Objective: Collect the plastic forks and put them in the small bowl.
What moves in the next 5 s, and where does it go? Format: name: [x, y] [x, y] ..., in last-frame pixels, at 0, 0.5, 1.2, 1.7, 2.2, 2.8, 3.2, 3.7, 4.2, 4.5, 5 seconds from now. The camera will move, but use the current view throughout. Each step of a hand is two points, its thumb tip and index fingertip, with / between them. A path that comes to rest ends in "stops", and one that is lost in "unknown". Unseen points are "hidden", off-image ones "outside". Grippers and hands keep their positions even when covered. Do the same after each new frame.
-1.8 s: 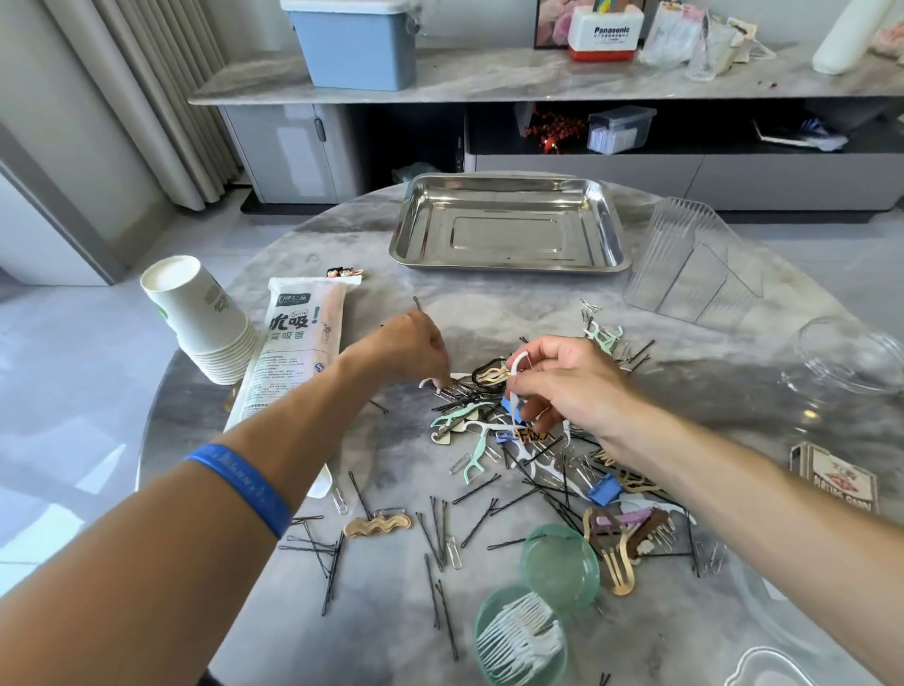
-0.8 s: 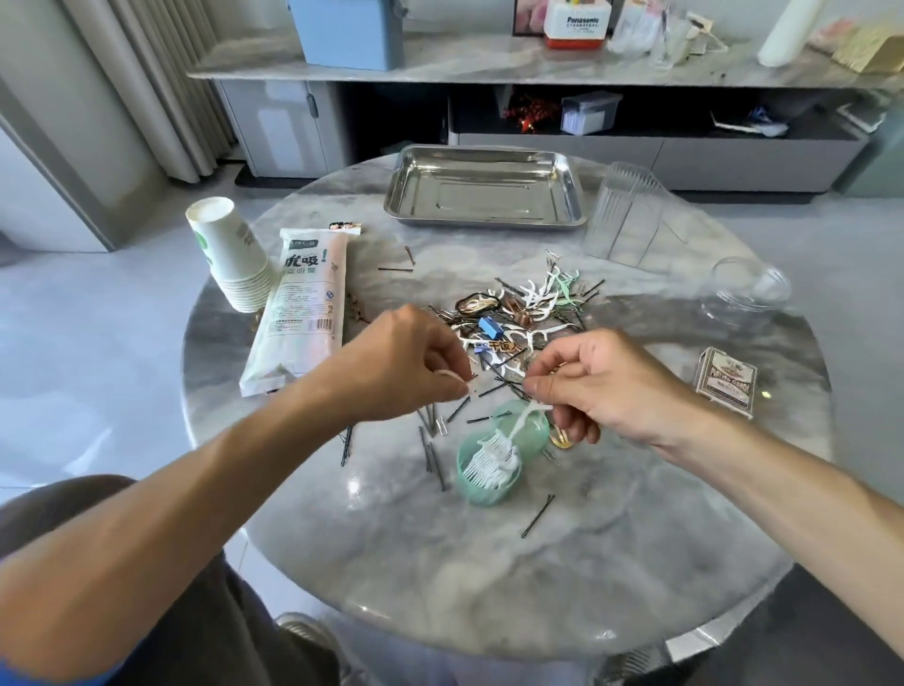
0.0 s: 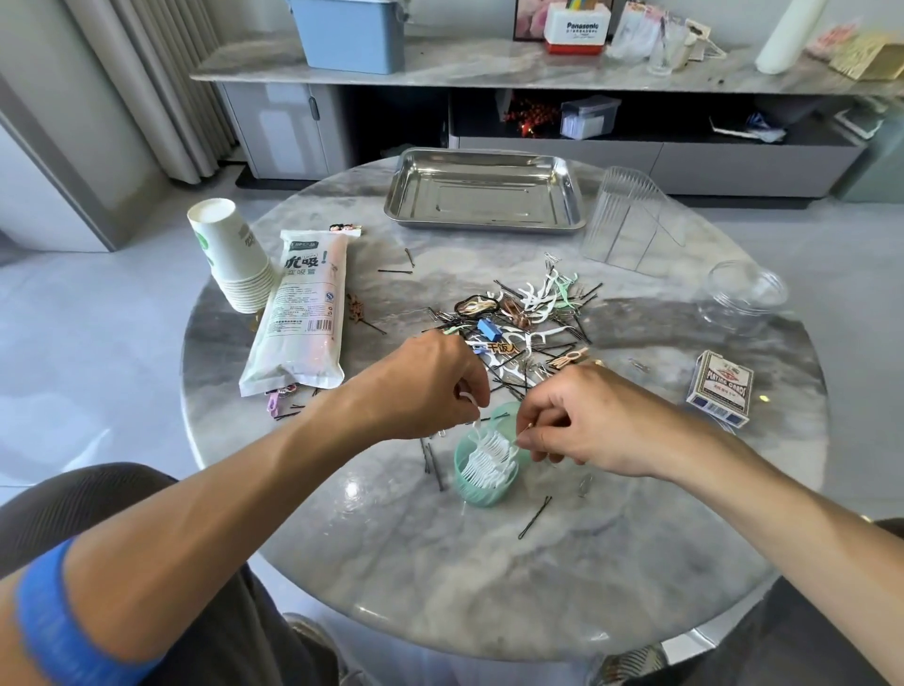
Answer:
white plastic floss pick: [472, 410] [480, 408] [478, 448] hidden hidden hidden hidden hidden hidden hidden hidden
white plastic floss pick: hidden hidden hidden hidden [537, 289] [516, 248] [488, 286] [482, 296] [479, 293] [477, 287] [491, 281]
white plastic floss pick: hidden hidden hidden hidden hidden hidden hidden [465, 316] [458, 316] [456, 312] [460, 345]
left hand: [476, 409]/[490, 404] [478, 409]/[493, 403] [492, 438]/[489, 420] [471, 303]/[479, 318] [534, 294]/[514, 275] [512, 260]/[503, 264] [492, 298]/[487, 290] [473, 313]/[496, 298] [467, 309]/[478, 296] [461, 307]/[478, 291] [510, 303]/[517, 303]
right hand: [513, 439]/[524, 446] [510, 442]/[517, 445] [508, 450]/[508, 442] [549, 347]/[543, 342] [571, 286]/[539, 275] [578, 301]/[576, 293] [540, 332]/[535, 329] [533, 314]/[521, 312] [522, 317]/[524, 312] [550, 301]/[545, 308] [504, 330]/[499, 331]

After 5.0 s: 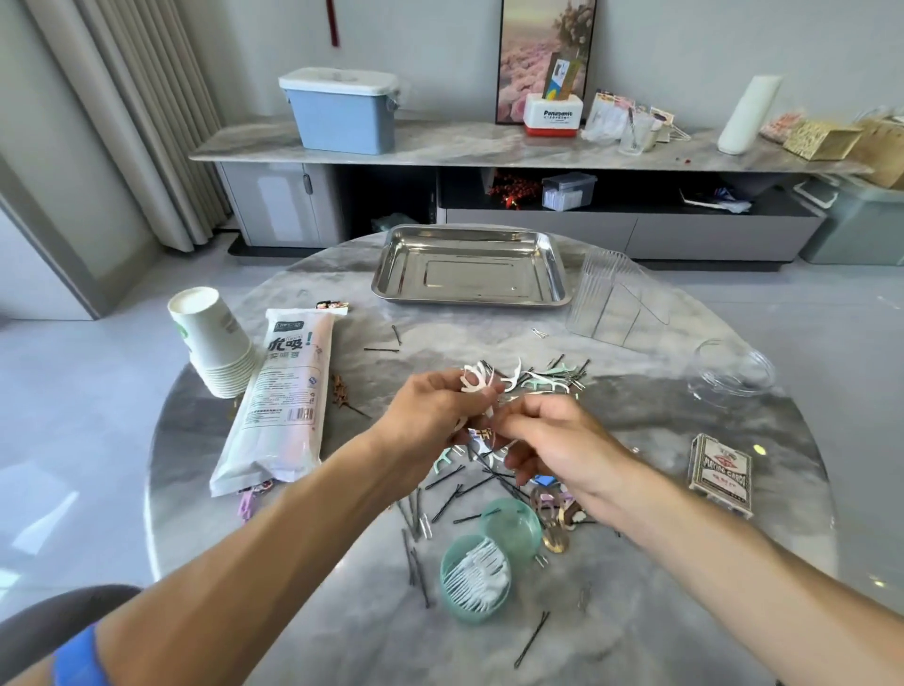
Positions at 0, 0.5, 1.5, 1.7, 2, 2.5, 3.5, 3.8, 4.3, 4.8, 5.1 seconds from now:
white plastic floss pick: [476, 378] [481, 480] [487, 483] [475, 461] [464, 460] [470, 470] [462, 485] [470, 494] [456, 533] hidden hidden
white plastic floss pick: [445, 442] [451, 512] [482, 516] [489, 503] [467, 509] [527, 541] [476, 588] [475, 589] hidden hidden hidden
left hand: [496, 401]/[503, 401] [476, 501]/[484, 514] [491, 501]/[487, 507] [489, 481]/[478, 488] [473, 491]/[480, 477] [484, 496]/[473, 492] [473, 507]/[467, 499] [480, 515]/[474, 507] [477, 541]/[481, 527] [478, 436]/[490, 428] [499, 425]/[489, 429]
right hand: [490, 429]/[486, 431] [488, 469]/[486, 477] [510, 488]/[512, 488] [522, 482]/[522, 470] [506, 504]/[478, 466] [510, 507]/[506, 501] [487, 590]/[480, 581] [492, 564]/[496, 566] [499, 552]/[506, 556] [550, 440]/[538, 432] [524, 409]/[523, 397]

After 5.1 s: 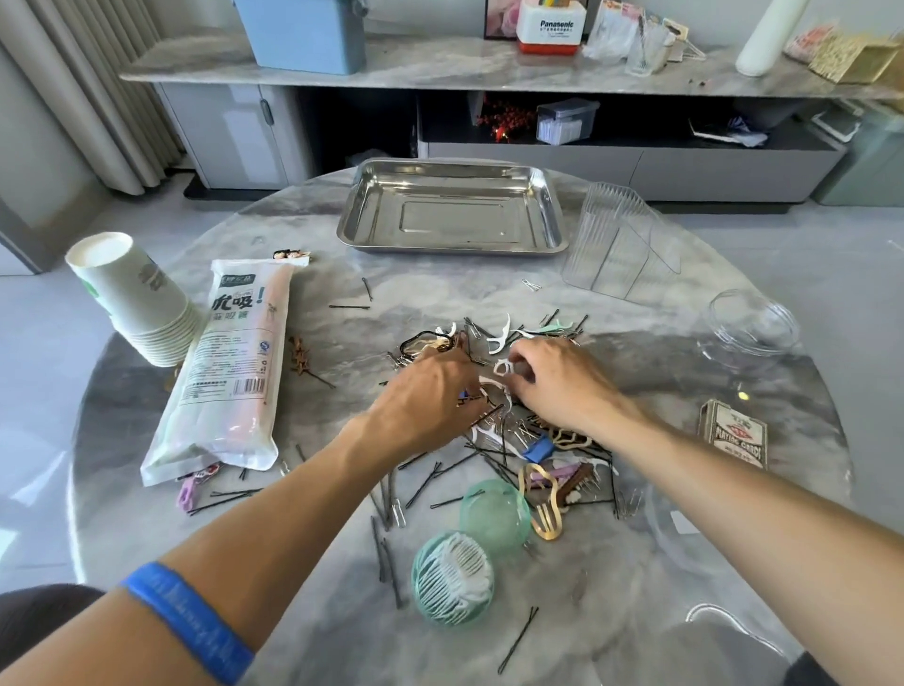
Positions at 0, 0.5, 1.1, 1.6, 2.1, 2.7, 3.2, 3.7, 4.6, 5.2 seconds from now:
white plastic floss pick: [492, 383] [480, 382] [456, 336] [430, 377] [425, 439] [421, 472] [439, 526] hidden hidden hidden
white plastic floss pick: [504, 369] [506, 379] [520, 341] [507, 471] [461, 576] [450, 588] hidden hidden hidden hidden
left hand: [484, 393]/[474, 398] [468, 385]/[472, 372] [473, 348]/[451, 334] [425, 393]/[428, 379] [420, 472]/[437, 478] [453, 482]/[449, 505] [473, 519]/[464, 518] [440, 444]/[454, 443] [446, 405]/[455, 411] [432, 409]/[452, 409]
right hand: [514, 373]/[512, 360] [519, 372]/[520, 365] [526, 364]/[512, 329] [496, 447]/[499, 434] [467, 577]/[479, 577] [480, 544]/[488, 535] [488, 540]/[489, 541] [522, 452]/[509, 450] [519, 434]/[517, 440] [503, 433]/[519, 436]

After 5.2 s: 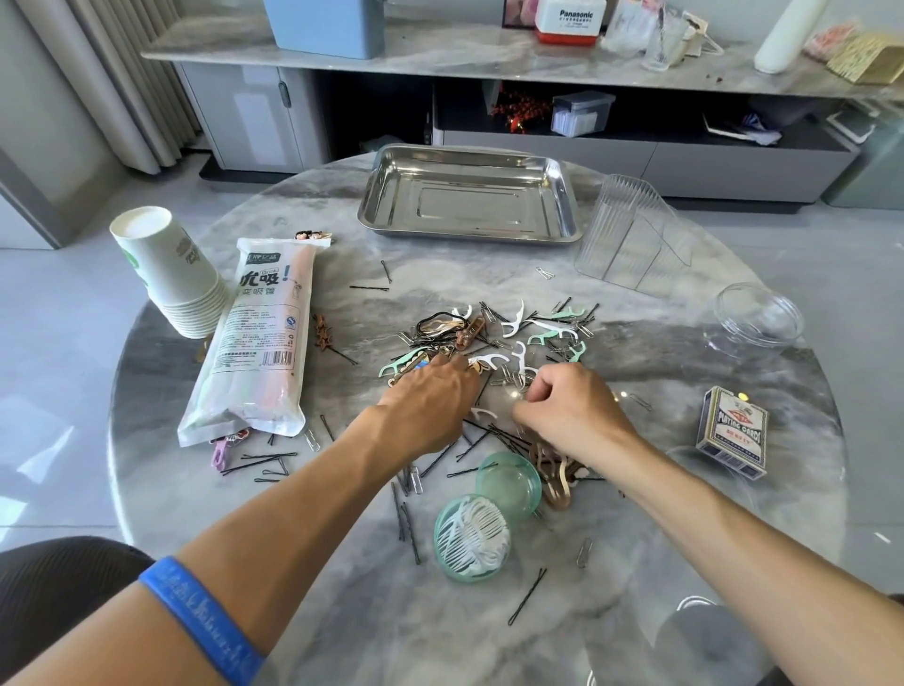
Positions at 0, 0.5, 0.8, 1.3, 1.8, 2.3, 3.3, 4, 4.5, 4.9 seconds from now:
white plastic floss pick: [487, 361] [467, 357] [452, 386] [456, 416] [465, 464] hidden hidden hidden hidden hidden
white plastic floss pick: [516, 395] [523, 400] [517, 487] [494, 526] [483, 548] hidden hidden hidden hidden hidden
white plastic floss pick: hidden [485, 373] [485, 373] [485, 373] [485, 373] [485, 373] [443, 367] [426, 462] [468, 491] [475, 495]
white plastic floss pick: hidden hidden [523, 383] [523, 383] [523, 383] [523, 383] [495, 362] [512, 433] [484, 562] [492, 535]
left hand: [449, 385]/[468, 387] [446, 367]/[462, 341] [441, 423]/[454, 385] [453, 454]/[460, 410] [454, 483]/[476, 467] [489, 510]/[485, 484] [415, 382]/[421, 384] [426, 468]/[442, 473] [462, 495]/[487, 492] [469, 500]/[485, 493]
right hand: [517, 410]/[532, 413] [516, 409]/[510, 367] [507, 478]/[510, 463] [486, 529]/[498, 521] [485, 543]/[496, 533] [499, 532]/[504, 533] [506, 368]/[505, 363] [513, 429]/[516, 430] [487, 541]/[506, 560] [494, 512]/[508, 525]

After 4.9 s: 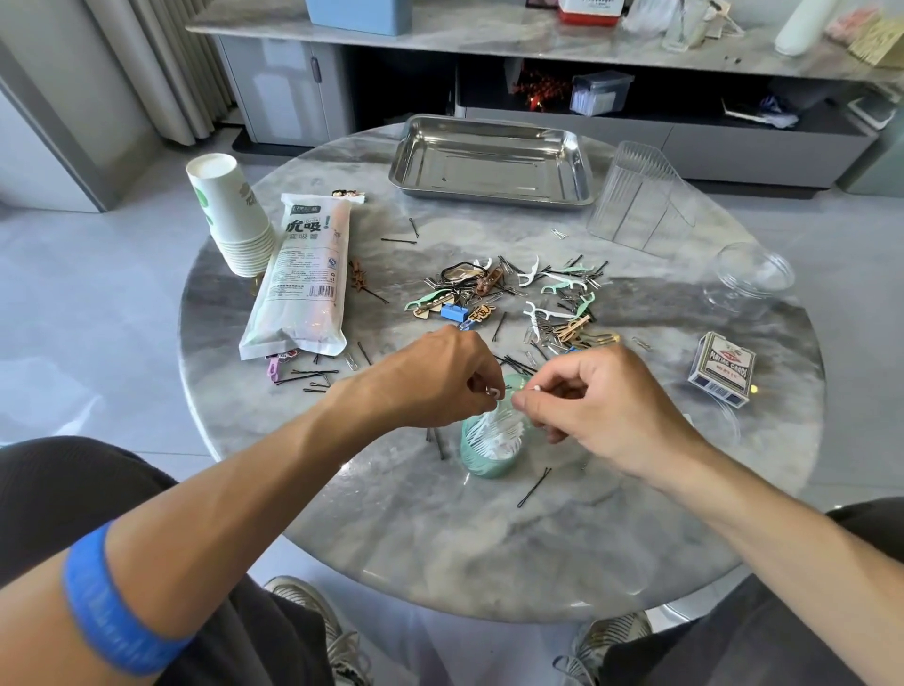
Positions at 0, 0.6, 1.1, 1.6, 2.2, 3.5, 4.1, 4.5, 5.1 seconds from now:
white plastic floss pick: [493, 397] [470, 393] hidden hidden hidden hidden hidden hidden hidden
white plastic floss pick: [508, 410] [495, 441] hidden hidden hidden hidden hidden hidden hidden
white plastic floss pick: [533, 318] [533, 318] [533, 318] [530, 304] hidden [476, 351] [506, 337] [499, 384] hidden
white plastic floss pick: [557, 314] [557, 314] [569, 304] [580, 296] [560, 279] [496, 432] hidden hidden hidden
left hand: [488, 398]/[502, 395] [481, 407]/[488, 403] [527, 296]/[519, 302] [531, 303]/[522, 303] [491, 291]/[506, 282] [479, 367]/[474, 361] [500, 331]/[504, 333] [500, 380]/[493, 374] [493, 369]/[491, 363]
right hand: [511, 396]/[522, 406] [506, 442]/[515, 437] [571, 314]/[566, 311] [561, 293]/[563, 289] [555, 279]/[557, 256] [500, 438]/[513, 433] [524, 378]/[532, 388] [551, 369]/[548, 350] [555, 356]/[537, 348]

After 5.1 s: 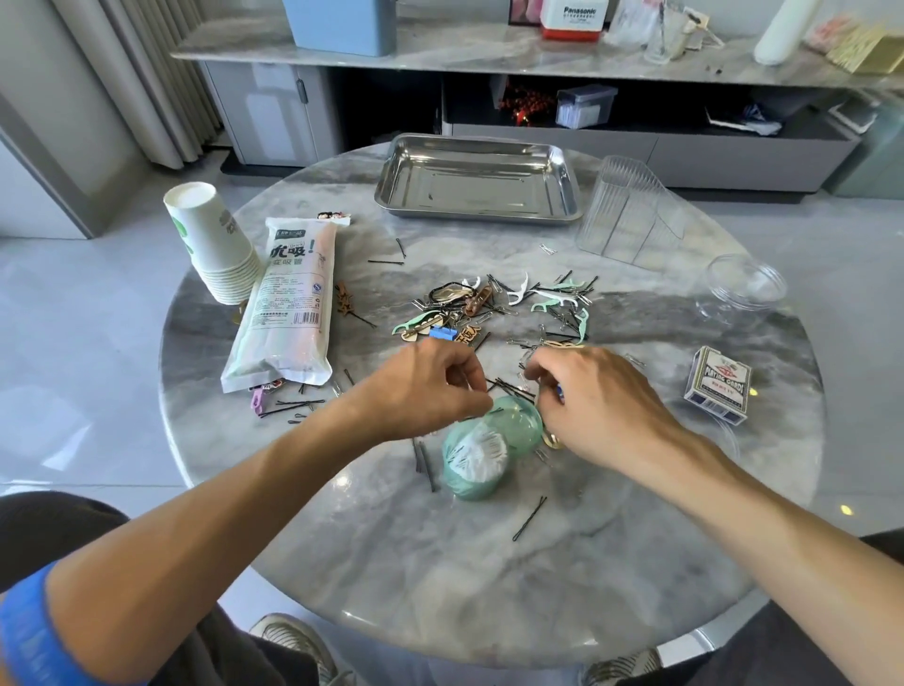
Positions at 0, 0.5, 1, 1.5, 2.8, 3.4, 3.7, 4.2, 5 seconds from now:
white plastic floss pick: [518, 291] [518, 291] [515, 290] [527, 284] [516, 276] [515, 376] [473, 442] [466, 462] [463, 466]
white plastic floss pick: [472, 283] hidden hidden hidden [459, 250] [461, 302] [442, 337] [458, 337] [467, 347]
left hand: [482, 395]/[480, 388] [470, 271]/[459, 276] [467, 288]/[460, 277] [455, 285]/[459, 284] [455, 245]/[462, 233] [457, 299]/[463, 283] [440, 337]/[444, 321] [453, 340]/[457, 325] [466, 348]/[471, 332]
right hand: [546, 378]/[527, 370] [535, 296]/[512, 278] [522, 289]/[524, 289] [518, 282]/[525, 283] [508, 268]/[510, 259] [503, 369]/[510, 378] [482, 426]/[491, 423] [480, 470]/[464, 468] [475, 466]/[462, 466]

